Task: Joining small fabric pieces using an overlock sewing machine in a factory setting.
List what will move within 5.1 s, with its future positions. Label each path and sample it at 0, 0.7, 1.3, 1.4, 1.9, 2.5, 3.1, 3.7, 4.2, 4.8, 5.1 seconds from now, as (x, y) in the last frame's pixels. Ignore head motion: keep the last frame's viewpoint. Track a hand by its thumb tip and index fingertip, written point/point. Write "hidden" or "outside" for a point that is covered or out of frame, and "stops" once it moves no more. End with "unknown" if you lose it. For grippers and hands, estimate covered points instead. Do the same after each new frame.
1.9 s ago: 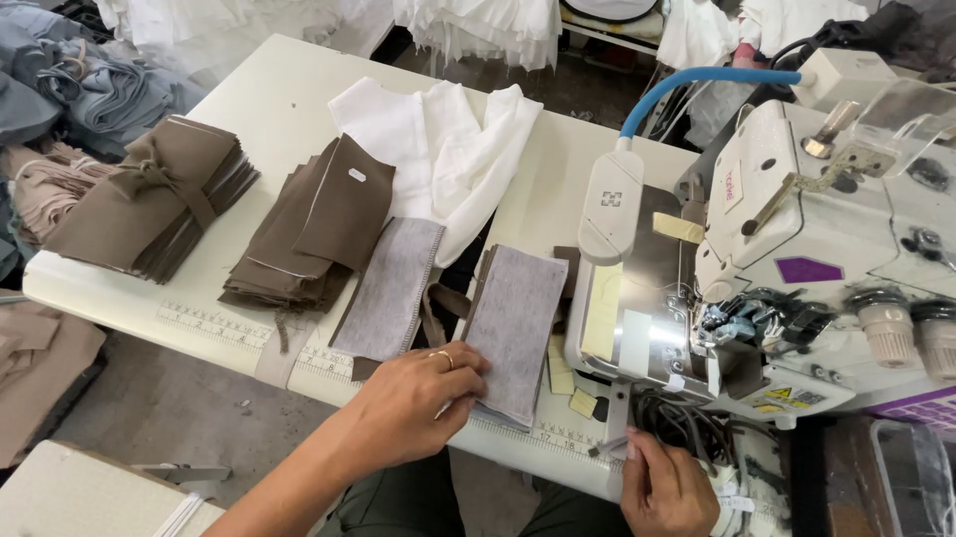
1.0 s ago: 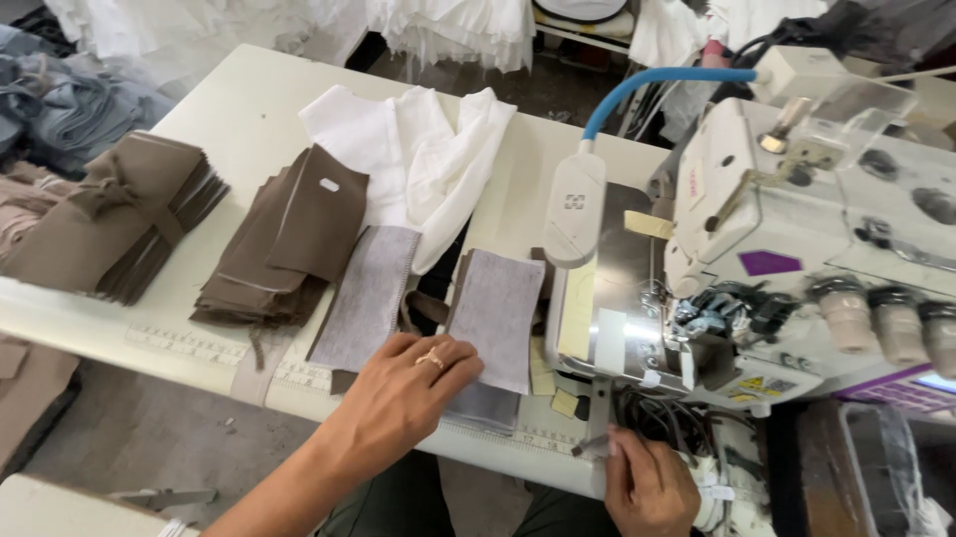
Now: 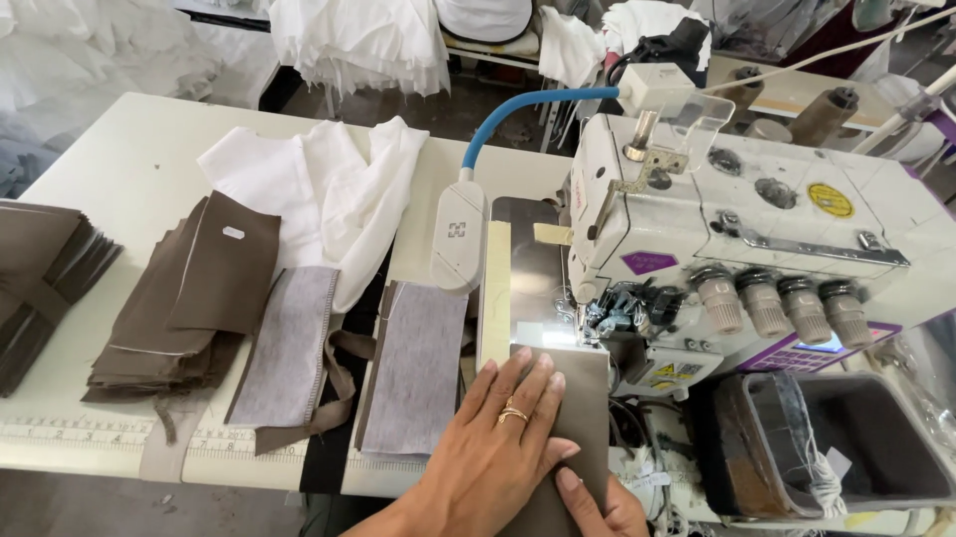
brown fabric piece with grey backing: (565, 440) (565, 434) (564, 428) (563, 427) (566, 423) (562, 418) (559, 407) (552, 392) stops
left hand: (578, 441)/(560, 377) (576, 437)/(553, 372) (577, 427)/(553, 365) (572, 429)/(547, 363) (573, 441)/(551, 380) (572, 435)/(551, 375) (569, 418)/(550, 356) (566, 392)/(546, 332) (556, 434)/(546, 379) stops
right hand: (563, 475)/(551, 456) (566, 462)/(549, 475) (565, 454)/(546, 461) (567, 461)/(547, 446) (566, 480)/(551, 487) (561, 475)/(544, 474) (562, 456)/(547, 457) (562, 426)/(540, 458) (567, 462)/(545, 480) stops

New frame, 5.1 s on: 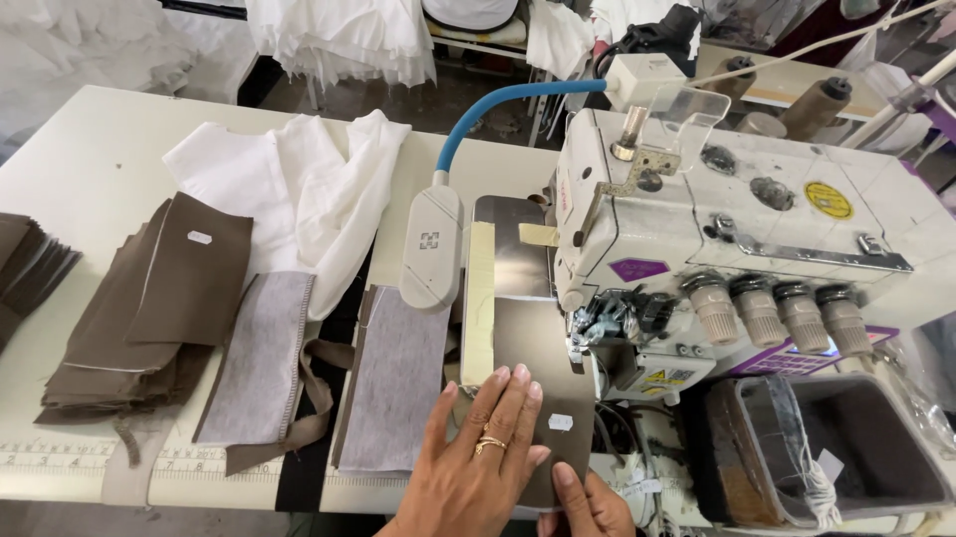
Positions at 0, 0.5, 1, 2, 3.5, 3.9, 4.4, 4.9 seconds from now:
brown fabric piece with grey backing: (545, 395) (538, 366) (534, 355) (535, 352) (527, 323) (531, 325) (529, 319) (526, 312)
left hand: (550, 444)/(539, 389) (542, 408)/(531, 356) (537, 397)/(528, 342) (531, 432)/(532, 381) (527, 398)/(527, 347) (526, 445)/(539, 394) (529, 439)/(540, 389) (540, 433)/(539, 379)
right hand: (563, 469)/(533, 484) (565, 435)/(548, 489) (566, 421)/(552, 475) (565, 436)/(550, 488) (572, 413)/(547, 441) (582, 429)/(561, 461) (572, 433)/(582, 392) (576, 423)/(582, 383)

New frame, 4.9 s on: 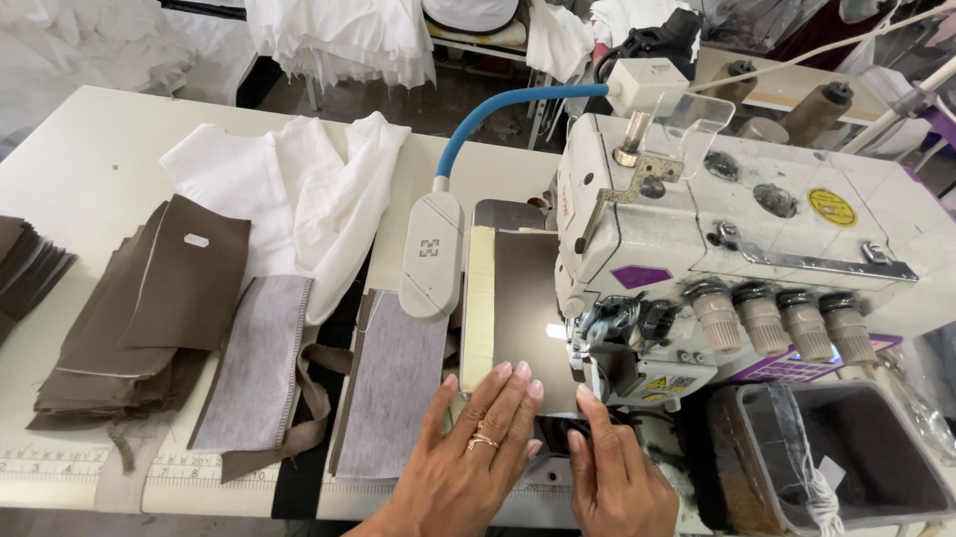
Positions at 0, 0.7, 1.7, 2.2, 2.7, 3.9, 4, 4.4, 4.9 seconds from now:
brown fabric piece with grey backing: (527, 318) (525, 299) (528, 297) (528, 289) (529, 278) (532, 247) (533, 241) (527, 212) hidden
left hand: (541, 441)/(540, 386) (542, 440)/(545, 389) (530, 422)/(540, 385) (542, 417)/(538, 372) (557, 411)/(537, 355) (547, 339)/(546, 297) (514, 309)/(546, 287) (534, 245)/(519, 227) (421, 228)/(414, 232)
right hand: (577, 431)/(583, 390) (580, 426)/(595, 390) (580, 415)/(592, 379) (573, 414)/(591, 373) (555, 464)/(585, 430) (545, 462)/(549, 439) stops

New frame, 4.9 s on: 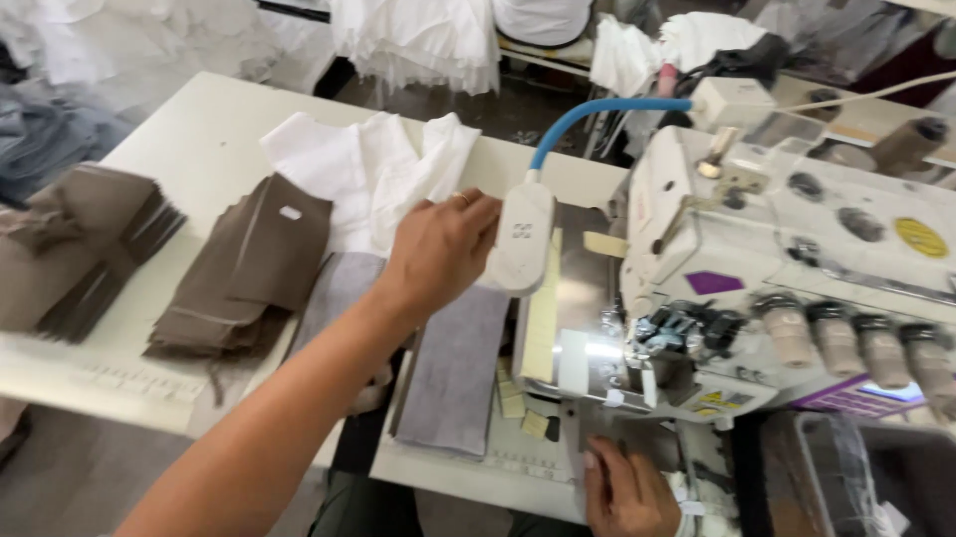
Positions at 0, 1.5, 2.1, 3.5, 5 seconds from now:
brown fabric piece with grey backing: (453, 368) (453, 368) (460, 369) (581, 474) (590, 446)
left hand: (499, 220)/(493, 223) (336, 258)/(344, 253) (435, 465)/(457, 425) (615, 380)/(620, 358) (610, 448)/(599, 390)
right hand: (593, 456)/(594, 437) (593, 449)/(589, 437) (591, 455)/(587, 446) (609, 488)/(583, 463) (622, 476)/(619, 475)

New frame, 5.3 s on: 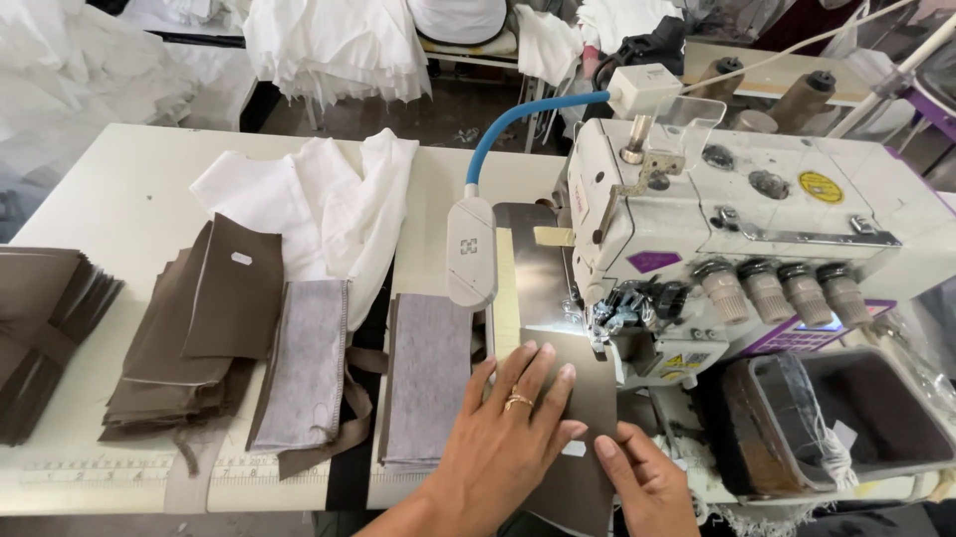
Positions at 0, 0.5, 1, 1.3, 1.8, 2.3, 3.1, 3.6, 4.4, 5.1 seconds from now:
brown fabric piece with grey backing: (571, 425) (575, 421) (576, 422) (574, 422) (574, 422) (577, 423) (570, 405) (575, 405) (570, 393) (566, 359)
left hand: (584, 420)/(569, 373) (580, 412)/(566, 368) (582, 405)/(569, 366) (580, 405)/(570, 364) (581, 407)/(572, 363) (580, 405)/(572, 362) (579, 392)/(567, 347) (579, 426)/(574, 378) (579, 410)/(571, 360) (569, 402)/(570, 350)
right hand: (601, 442)/(587, 434) (602, 438)/(592, 443) (601, 437)/(603, 455) (600, 434)/(616, 467) (604, 448)/(593, 461) (602, 451)/(607, 475) (600, 432)/(608, 463) (603, 476)/(614, 507) (603, 453)/(592, 466) (607, 422)/(606, 460)

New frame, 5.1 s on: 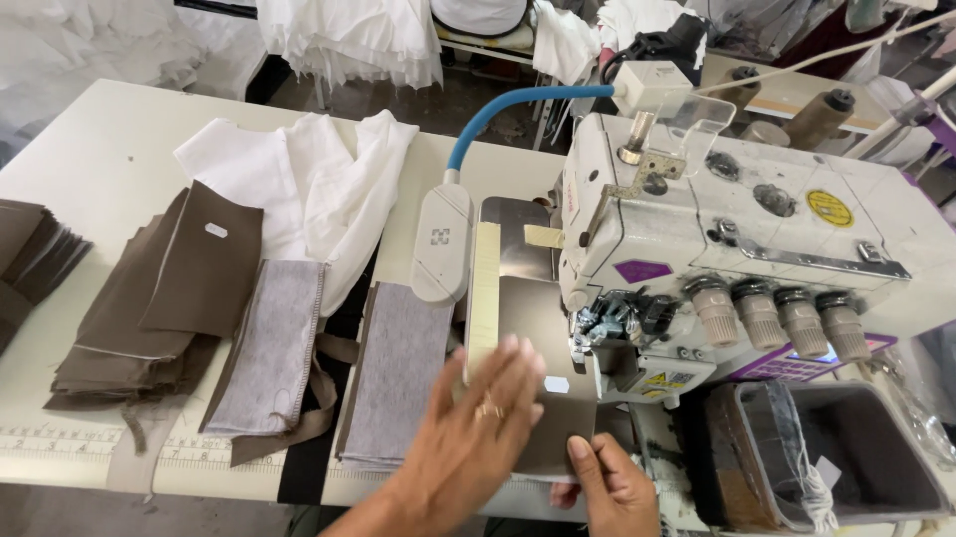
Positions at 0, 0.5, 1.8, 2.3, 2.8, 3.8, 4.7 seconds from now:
brown fabric piece with grey backing: (544, 373) (544, 373) (543, 343) (538, 327) (541, 326) (535, 306) (538, 299)
left hand: (536, 420)/(541, 366) (542, 445)/(543, 396) (531, 401)/(534, 355) (514, 430)/(540, 373) (535, 444)/(546, 399) (531, 414)/(540, 372) (533, 421)/(542, 382)
right hand: (576, 444)/(571, 483) (577, 461)/(569, 506) (578, 424)/(574, 476) (582, 420)/(567, 454) (574, 442)/(587, 403) (578, 419)/(591, 378) (583, 417)/(595, 378)

